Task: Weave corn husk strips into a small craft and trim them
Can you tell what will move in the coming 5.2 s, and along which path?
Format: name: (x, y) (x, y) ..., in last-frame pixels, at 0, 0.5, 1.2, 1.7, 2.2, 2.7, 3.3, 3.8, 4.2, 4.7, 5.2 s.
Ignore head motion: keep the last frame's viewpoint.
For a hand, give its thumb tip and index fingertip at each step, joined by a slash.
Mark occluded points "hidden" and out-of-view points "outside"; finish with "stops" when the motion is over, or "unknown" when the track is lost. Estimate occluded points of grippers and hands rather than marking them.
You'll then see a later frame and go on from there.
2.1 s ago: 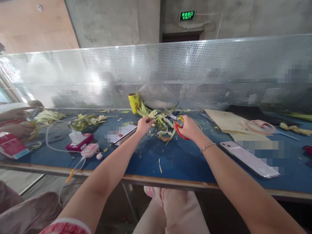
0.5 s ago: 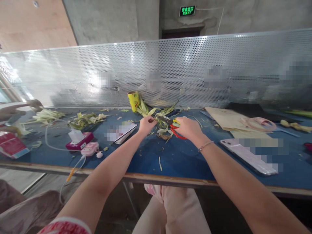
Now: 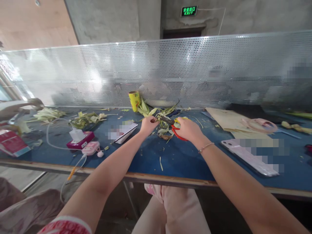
left hand: (159, 122)/(155, 124) (160, 122)/(155, 124) (158, 116)/(156, 120) (156, 115)/(154, 117) (155, 115)/(154, 117) (159, 116)/(156, 120) (160, 120)/(158, 123) stops
right hand: (174, 128)/(177, 124) (174, 128)/(178, 127) (177, 124)/(179, 124) (177, 126)/(180, 121) (177, 126)/(180, 122) (176, 126)/(179, 122) (177, 125)/(180, 122) (176, 126)/(179, 123) (178, 125)/(179, 121) (180, 125)/(179, 119) (182, 124)/(180, 121)

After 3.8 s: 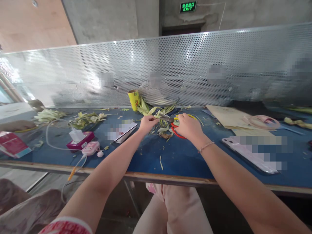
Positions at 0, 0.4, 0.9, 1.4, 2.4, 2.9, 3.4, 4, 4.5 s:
woven corn husk craft: (157, 117) (157, 117) (158, 117) (158, 117) (158, 118) (157, 116) (154, 116) (150, 116) (159, 118)
left hand: (159, 119)/(157, 123) (159, 119)/(156, 123) (160, 120)/(157, 124) (160, 120)/(157, 124) (161, 119)/(158, 123) (159, 116)/(157, 119) (155, 112)/(156, 115) (148, 112)/(152, 117) (156, 114)/(157, 123)
right hand: (176, 125)/(179, 121) (177, 124)/(179, 119) (180, 123)/(179, 117) (182, 122)/(180, 119) (178, 124)/(180, 124) (179, 123)/(182, 124) (179, 124)/(180, 121) (176, 122)/(180, 121) (167, 118)/(172, 119)

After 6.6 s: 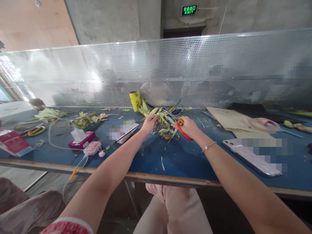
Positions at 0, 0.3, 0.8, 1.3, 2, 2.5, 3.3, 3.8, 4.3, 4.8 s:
woven corn husk craft: (158, 117) (159, 117) (160, 119) (160, 119) (160, 118) (158, 117) (161, 123) stops
left hand: (159, 114)/(159, 120) (161, 114)/(159, 121) (163, 117)/(162, 122) (163, 117)/(161, 123) (161, 117)/(161, 120) (158, 116)/(158, 117) (163, 118)/(162, 119) stops
right hand: (173, 125)/(180, 125) (173, 127)/(181, 127) (171, 128)/(182, 129) (173, 129)/(183, 130) (182, 123)/(185, 127) (177, 124)/(181, 120) (178, 123)/(179, 117) (178, 123)/(178, 117) (180, 122)/(180, 120) (179, 122)/(181, 117)

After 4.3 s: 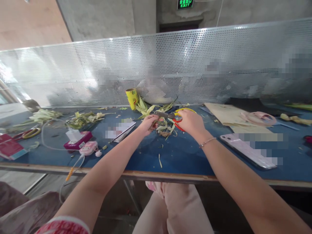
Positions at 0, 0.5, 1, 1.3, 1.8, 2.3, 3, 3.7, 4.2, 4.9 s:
left hand: (160, 117)/(159, 117) (159, 115)/(158, 116) (160, 117)/(159, 117) (160, 117)/(160, 117) (160, 117)/(159, 117) (158, 113)/(157, 114) (153, 114)/(156, 113) stops

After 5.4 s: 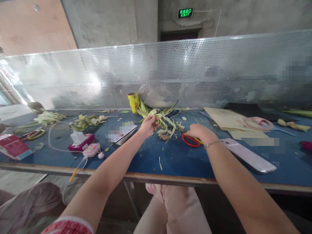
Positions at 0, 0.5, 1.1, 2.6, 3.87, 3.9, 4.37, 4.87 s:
woven corn husk craft: (156, 118) (155, 116) (149, 115) (149, 114) (151, 114) stops
smartphone in pink case: (249, 155) (241, 151) (243, 153) (253, 149) (230, 154) (230, 154) (233, 155) (230, 155)
left hand: (157, 116)/(155, 117) (157, 116)/(154, 117) (149, 117)/(148, 117) (146, 113)/(146, 114) (150, 115)/(150, 116) stops
right hand: (185, 133)/(190, 134) (220, 142)/(225, 138) (224, 145)/(224, 140) (265, 134)/(235, 124) (221, 160)/(224, 133) (222, 159)/(224, 133) (223, 160)/(221, 139) (231, 146)/(226, 139)

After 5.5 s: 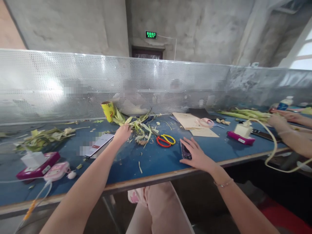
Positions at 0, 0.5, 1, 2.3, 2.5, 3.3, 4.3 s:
woven corn husk craft: (130, 124) (133, 125) (136, 127) (139, 127) stops
left hand: (130, 127)/(130, 127) (134, 129)/(133, 132) (136, 124)/(135, 128) (141, 127)/(139, 128) (141, 126)/(139, 129) (142, 129)/(140, 130) (141, 132)/(138, 128)
right hand: (182, 158)/(180, 140) (161, 135)/(157, 126) (143, 129)/(141, 128) (142, 129)/(142, 129) (142, 129)/(143, 130) (142, 128)/(143, 129) (154, 133)/(155, 131)

